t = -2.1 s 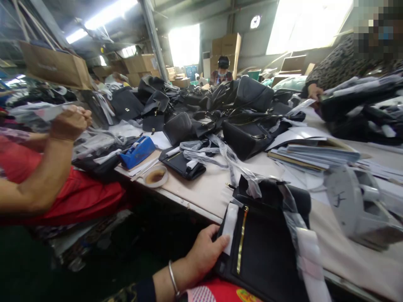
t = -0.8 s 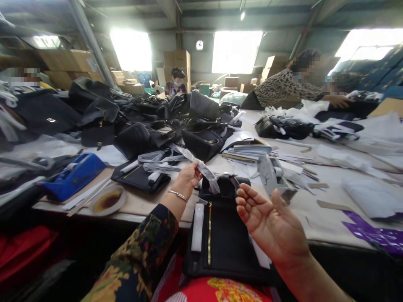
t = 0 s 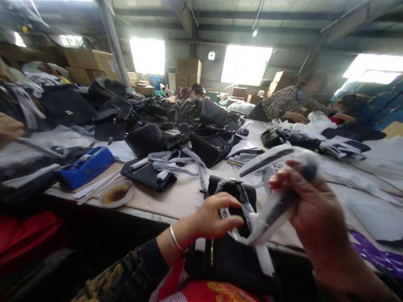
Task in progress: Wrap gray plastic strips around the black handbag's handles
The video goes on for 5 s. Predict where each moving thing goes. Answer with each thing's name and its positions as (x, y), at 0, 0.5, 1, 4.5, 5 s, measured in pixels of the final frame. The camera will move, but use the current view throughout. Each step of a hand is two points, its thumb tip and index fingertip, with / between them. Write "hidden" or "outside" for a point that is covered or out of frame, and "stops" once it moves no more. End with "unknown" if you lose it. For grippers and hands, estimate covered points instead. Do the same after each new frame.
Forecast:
strap wrapped in gray plastic strip: (283, 193) (272, 251) (254, 246) hidden (254, 253)
left hand: (241, 218)/(243, 209) (223, 196)/(229, 200) (225, 203)/(229, 200) unknown

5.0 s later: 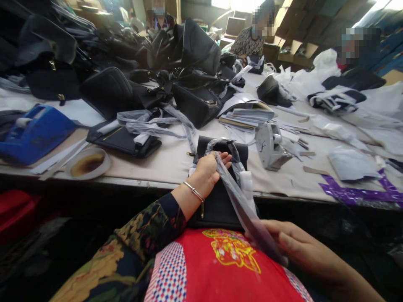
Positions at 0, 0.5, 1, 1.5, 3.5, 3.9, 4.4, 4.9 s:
strap wrapped in gray plastic strip: (244, 210) (233, 197) (232, 188) (229, 186) (228, 195) (227, 197) (231, 191) (237, 186)
right hand: (278, 235)/(252, 237) (227, 202)/(225, 210) (229, 192)/(226, 199) (225, 188)/(223, 197) (237, 223)/(249, 237) (235, 224)/(247, 238) (235, 210)/(240, 223) (241, 208)/(245, 221)

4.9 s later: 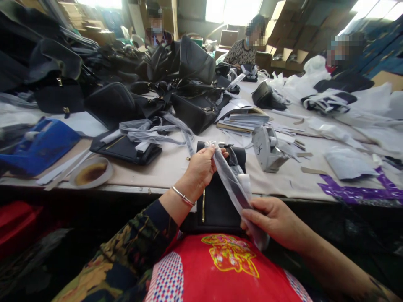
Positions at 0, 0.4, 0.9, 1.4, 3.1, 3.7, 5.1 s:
strap wrapped in gray plastic strip: (234, 189) (232, 180) (233, 171) (230, 170) (269, 120) (199, 146) (225, 163)
left hand: (215, 147)/(221, 151) (222, 147)/(225, 150) (235, 157)/(241, 163) (228, 149)/(234, 151) (204, 103)/(216, 114) (215, 172)/(219, 171) (220, 189)/(221, 193)
right hand: (239, 209)/(244, 223) (242, 197)/(239, 205) (234, 186)/(233, 194) (231, 179)/(232, 189) unknown

